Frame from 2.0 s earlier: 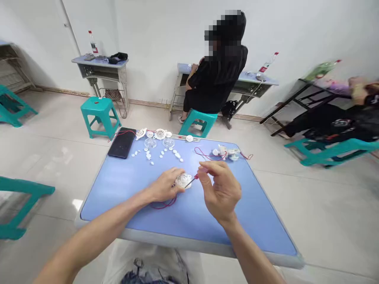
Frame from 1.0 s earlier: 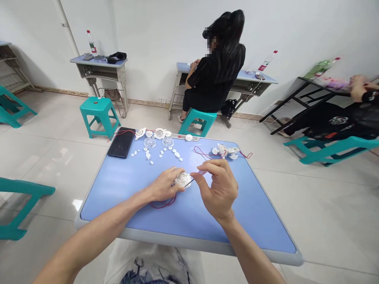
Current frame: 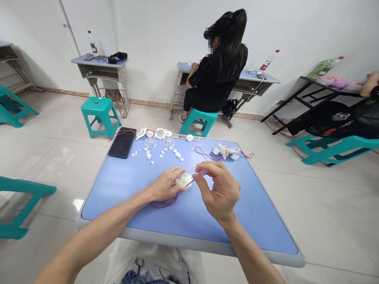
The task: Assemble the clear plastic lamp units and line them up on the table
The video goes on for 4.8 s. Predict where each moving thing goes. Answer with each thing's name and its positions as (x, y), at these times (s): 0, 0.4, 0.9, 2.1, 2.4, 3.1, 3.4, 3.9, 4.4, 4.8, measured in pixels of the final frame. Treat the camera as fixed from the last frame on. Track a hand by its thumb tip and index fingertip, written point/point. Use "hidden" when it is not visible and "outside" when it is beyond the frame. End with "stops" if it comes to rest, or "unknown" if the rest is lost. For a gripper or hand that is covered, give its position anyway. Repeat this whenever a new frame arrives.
small screwdriver with clear and red handle: (196, 177) (195, 177) (195, 177) (195, 177) (196, 177) (196, 177) (196, 177) (221, 173) (228, 171) (227, 179)
right hand: (196, 173)/(196, 166) (197, 173)/(195, 165) (198, 173)/(195, 162) (199, 175)/(196, 164) (198, 175)/(196, 165) (201, 177)/(202, 166) (205, 176)/(204, 164) (221, 160)/(224, 150) (222, 167)/(218, 161) (221, 170)/(218, 165)

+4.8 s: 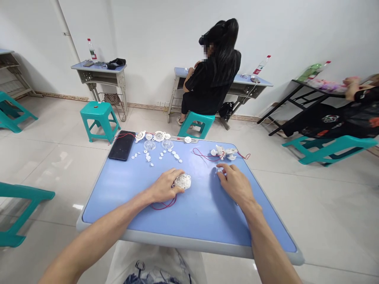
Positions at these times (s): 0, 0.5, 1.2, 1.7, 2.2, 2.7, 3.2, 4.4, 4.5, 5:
right hand: (220, 172)/(216, 167) (218, 170)/(219, 165) (182, 188)/(188, 192) (184, 187)/(186, 191) (185, 186)/(187, 191) (186, 188)/(185, 191) stops

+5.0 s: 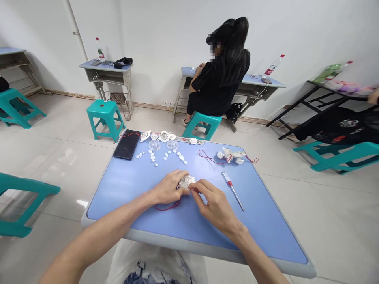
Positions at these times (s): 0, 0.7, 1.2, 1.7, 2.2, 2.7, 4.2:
right hand: (194, 190)/(188, 190) (193, 190)/(189, 190) (193, 189)/(190, 192) (191, 188)/(191, 193) (194, 188)/(188, 190) (196, 190)/(188, 191) (197, 182)/(197, 187)

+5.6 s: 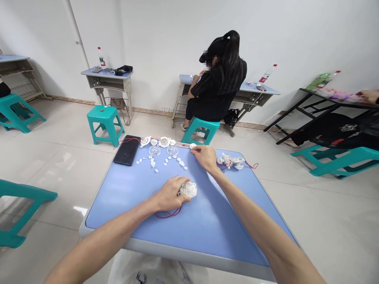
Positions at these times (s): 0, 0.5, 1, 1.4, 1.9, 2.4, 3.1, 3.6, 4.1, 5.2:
small screwdriver with clear and red handle: (234, 196) (234, 196) (234, 196) (234, 196) (234, 196) (234, 196) (220, 179) (197, 179) (196, 179) (194, 176)
right hand: (193, 151)/(191, 150) (195, 152)/(192, 150) (191, 188)/(195, 179) (189, 194)/(187, 184) (189, 192)/(190, 186) (227, 184)/(236, 186) (221, 171)/(219, 161) (199, 177)/(206, 162) (197, 178)/(201, 166) (194, 173)/(203, 161)

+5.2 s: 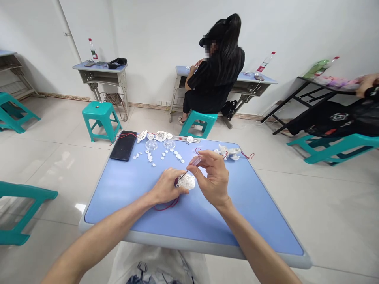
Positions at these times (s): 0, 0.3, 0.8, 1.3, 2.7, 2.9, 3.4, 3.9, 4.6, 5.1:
right hand: (189, 166)/(197, 154) (188, 166)/(194, 163) (193, 165)/(188, 159) (189, 163)/(194, 158) (195, 165)/(191, 158) (188, 166)/(188, 161) (194, 165)/(191, 156) (192, 165)/(194, 154) (190, 166)/(192, 156) (190, 166)/(191, 160)

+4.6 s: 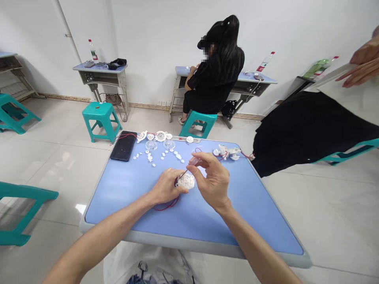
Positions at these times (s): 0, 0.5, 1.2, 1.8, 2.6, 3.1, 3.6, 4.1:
small screwdriver with clear and red handle: (189, 169) (189, 169) (189, 169) (190, 170) (193, 168) (233, 158) (231, 187) (231, 187)
left hand: (191, 190)/(185, 183) (190, 190)/(185, 183) (191, 191)/(186, 182) (189, 190)/(187, 180) (188, 191)/(188, 175) stops
right hand: (190, 166)/(191, 156) (189, 166)/(190, 160) (191, 166)/(188, 157) (192, 169)/(190, 161) (203, 165)/(197, 152) (240, 159)/(248, 153) (238, 198)/(231, 201) (239, 202)/(232, 206)

